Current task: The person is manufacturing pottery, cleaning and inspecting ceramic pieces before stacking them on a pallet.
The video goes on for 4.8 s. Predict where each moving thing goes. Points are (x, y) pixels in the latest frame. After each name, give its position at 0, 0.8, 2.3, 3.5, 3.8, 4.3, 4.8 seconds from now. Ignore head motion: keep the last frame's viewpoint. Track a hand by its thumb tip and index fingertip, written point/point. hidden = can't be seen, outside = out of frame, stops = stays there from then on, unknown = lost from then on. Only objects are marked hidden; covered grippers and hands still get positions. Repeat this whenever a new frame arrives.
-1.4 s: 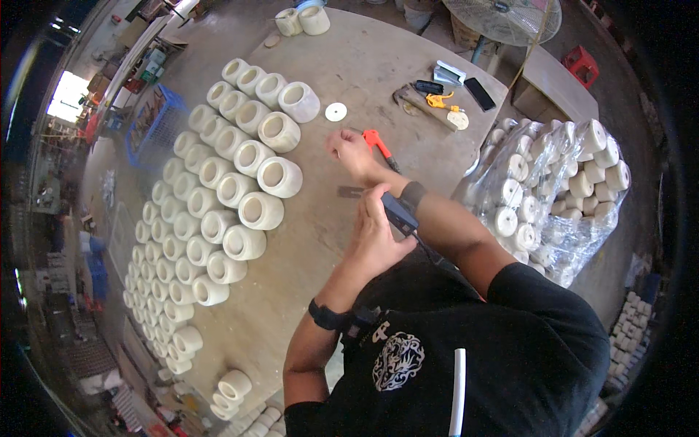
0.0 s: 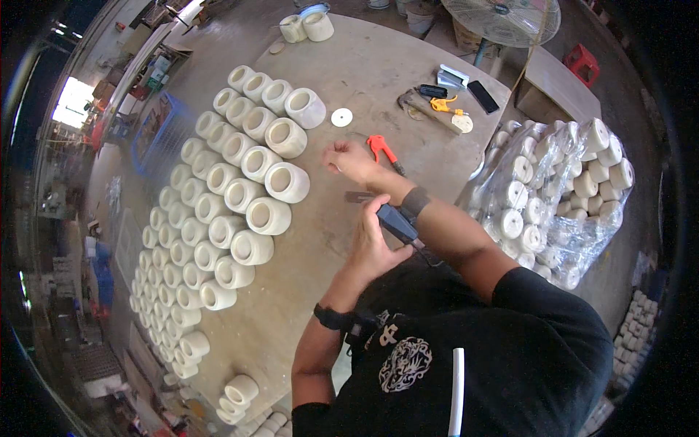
small black handheld device: (433, 91) (433, 91) (433, 91) (432, 95) (430, 98) (396, 104) (318, 399)
left hand: (411, 243)/(384, 196) (410, 251)/(393, 198) (407, 249)/(381, 206) (349, 357)/(341, 356) (371, 364)/(366, 365) (365, 317)/(358, 318) (341, 358)/(326, 345)
right hand: (325, 157)/(326, 162) (328, 180)/(328, 176) (332, 180)/(333, 177) (443, 100)/(444, 88) (437, 105)/(439, 91) (402, 123)/(398, 108) (346, 361)/(320, 357)

